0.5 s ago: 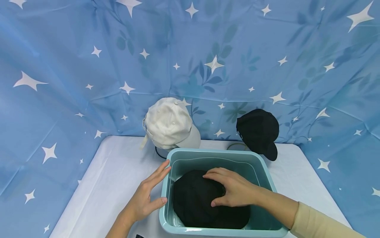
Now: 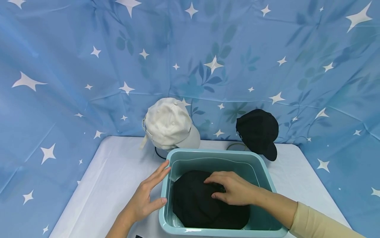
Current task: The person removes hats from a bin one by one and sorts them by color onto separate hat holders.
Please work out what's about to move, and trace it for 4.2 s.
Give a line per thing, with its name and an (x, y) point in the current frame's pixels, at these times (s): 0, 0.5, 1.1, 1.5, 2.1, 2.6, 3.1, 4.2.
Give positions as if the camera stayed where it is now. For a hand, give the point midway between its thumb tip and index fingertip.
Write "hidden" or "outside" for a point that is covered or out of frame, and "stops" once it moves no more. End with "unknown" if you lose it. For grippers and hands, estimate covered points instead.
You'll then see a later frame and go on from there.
black cap with gold logo: (208, 199) (208, 199) (208, 199) (208, 198) (208, 197) (211, 195) (213, 192) (221, 181)
right hand: (211, 190) (213, 191) (215, 188) (217, 186) (221, 183) (224, 180) (229, 176) (244, 167)

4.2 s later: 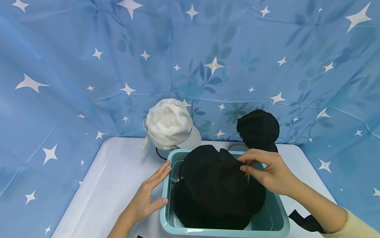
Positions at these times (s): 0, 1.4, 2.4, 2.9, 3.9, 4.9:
black cap with gold logo: (221, 180) (244, 156) (271, 130) (279, 122) (275, 123) (267, 130)
right hand: (244, 167) (273, 143) (306, 112) (313, 106) (299, 108) (288, 115)

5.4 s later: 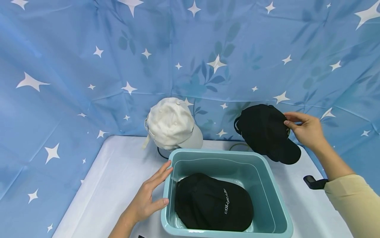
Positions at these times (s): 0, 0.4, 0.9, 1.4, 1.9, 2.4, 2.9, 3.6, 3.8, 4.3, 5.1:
right hand: (289, 118) (288, 119) (289, 122) (291, 123) (292, 125) (285, 130) (277, 135) (252, 154) (245, 160) (233, 169) (218, 180)

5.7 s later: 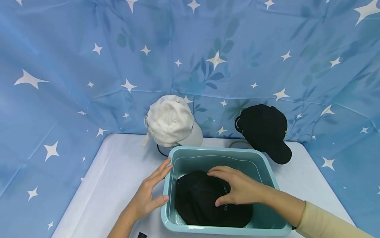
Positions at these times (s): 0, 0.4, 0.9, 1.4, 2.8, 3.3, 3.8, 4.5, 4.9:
black cap with white lettering: (213, 199) (213, 199) (212, 199) (212, 199) (213, 196) (214, 193) (215, 190) (220, 185) (224, 180)
right hand: (214, 189) (213, 191) (214, 192) (217, 192) (221, 181) (227, 176) (233, 174) (244, 168) (251, 164)

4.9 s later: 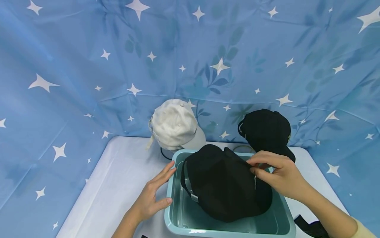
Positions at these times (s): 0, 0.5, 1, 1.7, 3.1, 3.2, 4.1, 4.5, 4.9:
black cap with white lettering: (227, 183) (232, 176) (248, 167) (273, 145) (282, 124) (280, 125) (277, 128) (274, 131) (272, 134)
right hand: (254, 168) (267, 161) (279, 149) (312, 125) (312, 109) (310, 110) (306, 116) (303, 119) (298, 122)

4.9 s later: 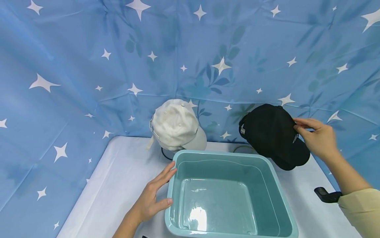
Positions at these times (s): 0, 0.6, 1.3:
right hand: (300, 122) (300, 129) (301, 131)

